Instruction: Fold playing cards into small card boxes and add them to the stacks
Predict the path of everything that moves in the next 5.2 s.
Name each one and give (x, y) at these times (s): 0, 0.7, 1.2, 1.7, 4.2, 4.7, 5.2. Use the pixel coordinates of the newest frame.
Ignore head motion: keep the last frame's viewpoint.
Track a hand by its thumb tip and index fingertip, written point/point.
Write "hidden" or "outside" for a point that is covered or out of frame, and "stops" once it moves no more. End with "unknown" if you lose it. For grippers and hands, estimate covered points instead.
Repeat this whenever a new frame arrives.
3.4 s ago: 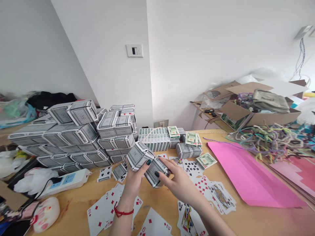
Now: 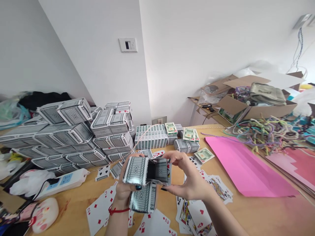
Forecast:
right hand: (167, 189)/(170, 166) (167, 189)/(174, 168) (167, 189)/(178, 166) (168, 187)/(178, 165) (167, 179)/(162, 175) (169, 178)/(166, 178) (170, 178)/(167, 179)

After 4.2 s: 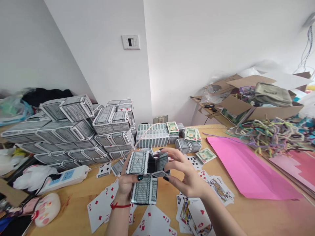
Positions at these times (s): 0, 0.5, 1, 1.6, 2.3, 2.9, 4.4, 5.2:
right hand: (169, 178)/(164, 174) (170, 178)/(167, 178) (172, 177)/(169, 178) (168, 177)/(165, 178) (167, 175)/(165, 176) (163, 183)/(164, 148) (161, 172)/(158, 154) (158, 171)/(157, 154)

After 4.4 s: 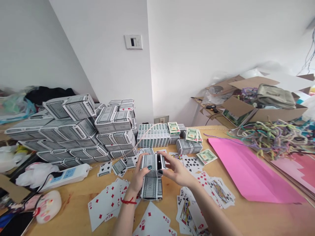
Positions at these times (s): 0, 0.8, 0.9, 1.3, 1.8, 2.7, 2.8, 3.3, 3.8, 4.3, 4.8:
right hand: (162, 172)/(159, 154) (159, 171)/(158, 154) (159, 172)/(159, 154) (159, 172)/(159, 157) (159, 174)/(158, 158) (161, 156)/(163, 158) (161, 156)/(162, 158) (161, 156)/(162, 158) (160, 154)/(160, 159) (160, 176)/(158, 157) (159, 175)/(157, 157)

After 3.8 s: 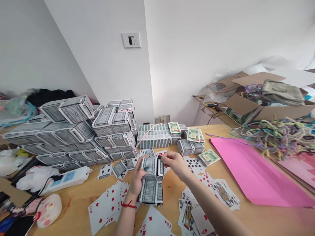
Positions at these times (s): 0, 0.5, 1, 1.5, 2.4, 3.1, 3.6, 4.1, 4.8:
box made of folded playing cards: (152, 178) (152, 179) (152, 179) (152, 179) (151, 181) (154, 179) (149, 174) (154, 166) (156, 166)
left hand: (147, 168)/(148, 158) (147, 171)/(150, 156) (149, 169)/(151, 160) (149, 169)/(151, 158) (149, 169)/(152, 160) (157, 178)/(153, 159) (143, 161)/(145, 157) (141, 166)/(145, 155) (149, 169)/(152, 160)
right hand: (161, 156)/(161, 161) (160, 179)/(158, 160) (160, 179)/(157, 159) (162, 171)/(164, 155) (161, 173)/(163, 157) (167, 166)/(161, 155) (165, 178)/(160, 158) (169, 167)/(164, 154) (167, 166)/(162, 156)

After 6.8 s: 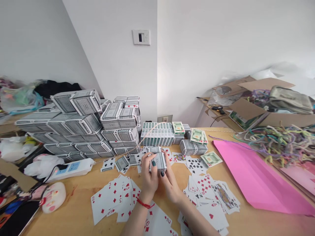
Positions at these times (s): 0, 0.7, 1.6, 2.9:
left hand: (153, 164)/(156, 157) (138, 158)/(144, 153) (147, 162)/(145, 151) (156, 167)/(147, 150)
right hand: (163, 172)/(165, 154) (175, 162)/(175, 151) (168, 172)/(168, 156) (164, 176)/(169, 161)

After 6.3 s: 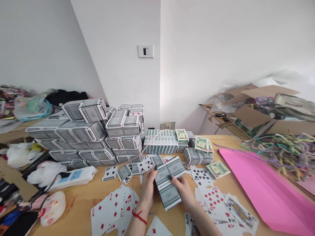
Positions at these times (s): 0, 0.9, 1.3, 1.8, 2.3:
box made of folded playing cards: (169, 180) (169, 174) (168, 171) (174, 167) (170, 163)
right hand: (172, 177)/(168, 177) (170, 180)/(164, 176) (170, 179)/(164, 173) (172, 178)/(167, 172) (183, 170)/(178, 167)

